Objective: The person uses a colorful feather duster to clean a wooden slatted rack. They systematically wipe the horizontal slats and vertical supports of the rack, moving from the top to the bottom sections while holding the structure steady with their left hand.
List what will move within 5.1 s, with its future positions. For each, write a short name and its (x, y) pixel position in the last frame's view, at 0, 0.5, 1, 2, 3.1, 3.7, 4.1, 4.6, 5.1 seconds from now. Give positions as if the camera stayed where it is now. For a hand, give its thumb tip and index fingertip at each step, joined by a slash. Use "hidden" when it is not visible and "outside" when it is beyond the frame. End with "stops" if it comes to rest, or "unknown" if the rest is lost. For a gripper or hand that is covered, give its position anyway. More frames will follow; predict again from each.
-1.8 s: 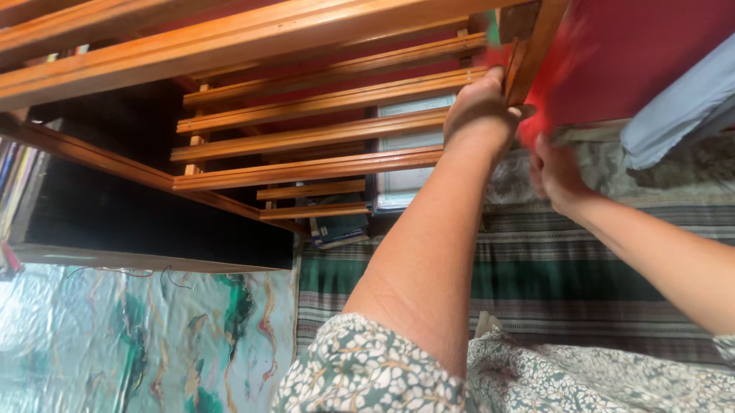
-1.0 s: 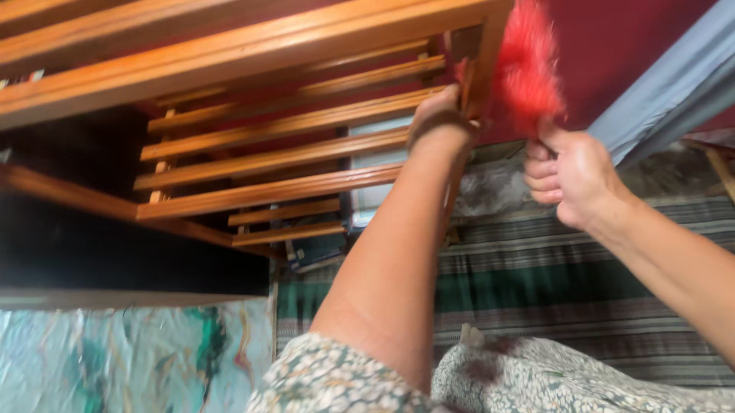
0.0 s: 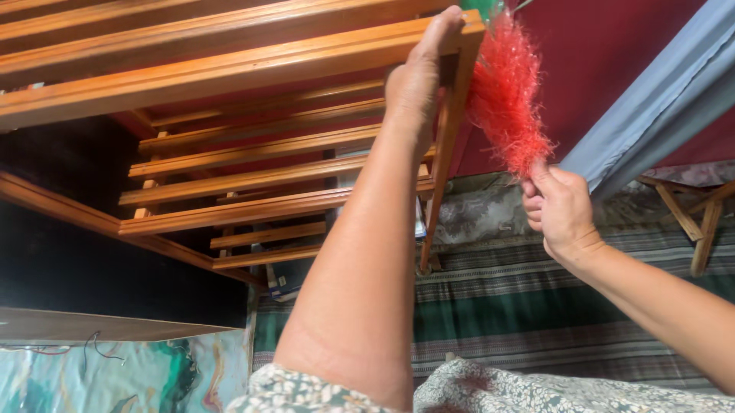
red, green and yellow feather duster: (501, 63) (585, 36) (554, 27) (205, 28) outside (77, 257) (57, 265) (172, 339) (217, 262)
left hand: (450, 17)/(459, 34) (452, 16)/(466, 22) (459, 18)/(469, 31) (331, 139)/(345, 142) outside (83, 294)/(90, 288) (84, 324)/(90, 320) outside/(132, 402) (170, 309)/(177, 302)
right hand: (539, 161)/(535, 194) (554, 126)/(550, 141) (560, 126)/(544, 153) (393, 76)/(395, 89) (171, 50)/(199, 52) (177, 60)/(201, 62) (155, 60)/(180, 65) (134, 63)/(171, 74) (124, 68)/(159, 75)

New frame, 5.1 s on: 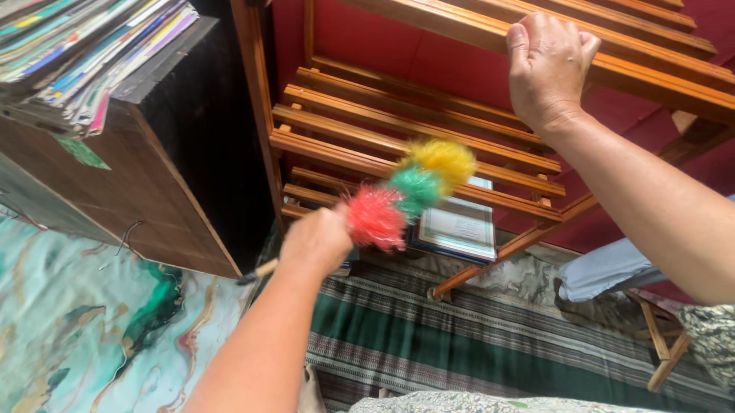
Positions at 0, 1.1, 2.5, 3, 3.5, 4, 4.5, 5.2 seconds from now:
red, green and yellow feather duster: (396, 201) (273, 134) (384, 181) (396, 130) (423, 168) (409, 182) (401, 216) (357, 117)
left hand: (329, 221)/(327, 218) (297, 191)/(294, 189) (333, 193)/(331, 193) (408, 191)/(416, 190) (371, 217)/(375, 224) (378, 235)/(382, 241) (378, 257)/(380, 263) (357, 181)/(341, 166)
right hand: (517, 30)/(517, 46) (514, 40)/(513, 51) (501, 76)/(530, 44) (391, 253)/(392, 262) (455, 249)/(454, 275) (469, 272)/(463, 298) (494, 299)/(496, 326) (354, 210)/(352, 191)

